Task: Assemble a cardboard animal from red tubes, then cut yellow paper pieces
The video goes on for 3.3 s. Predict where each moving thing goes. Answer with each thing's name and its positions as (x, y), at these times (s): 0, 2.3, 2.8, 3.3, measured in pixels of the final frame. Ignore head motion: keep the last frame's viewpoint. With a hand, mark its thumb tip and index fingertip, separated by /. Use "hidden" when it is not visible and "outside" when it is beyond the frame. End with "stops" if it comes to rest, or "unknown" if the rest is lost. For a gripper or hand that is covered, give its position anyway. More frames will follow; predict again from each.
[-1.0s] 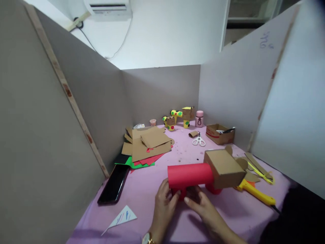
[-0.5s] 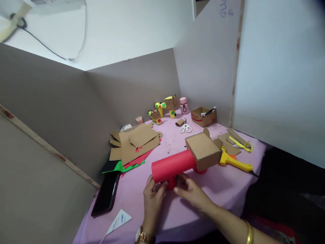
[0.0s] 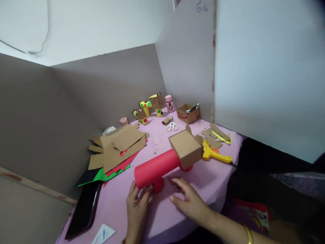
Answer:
left hand: (151, 185)/(149, 177) (108, 243)/(102, 227) (124, 211)/(121, 198) (151, 190)/(130, 182)

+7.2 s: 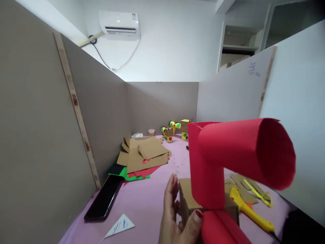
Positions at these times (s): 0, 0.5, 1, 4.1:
cardboard animal with red tube body and box head: (211, 183) (196, 186) (195, 188) (175, 204)
left hand: (193, 206)/(172, 178) (180, 193)/(174, 181) (183, 191)/(176, 186) (172, 178)/(160, 165)

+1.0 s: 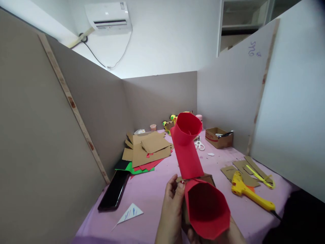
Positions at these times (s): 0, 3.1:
cardboard animal with red tube body and box head: (194, 176) (174, 192)
left hand: (183, 179)/(177, 175) (170, 168)/(160, 158)
right hand: (210, 191)/(191, 197) (159, 173)/(152, 149)

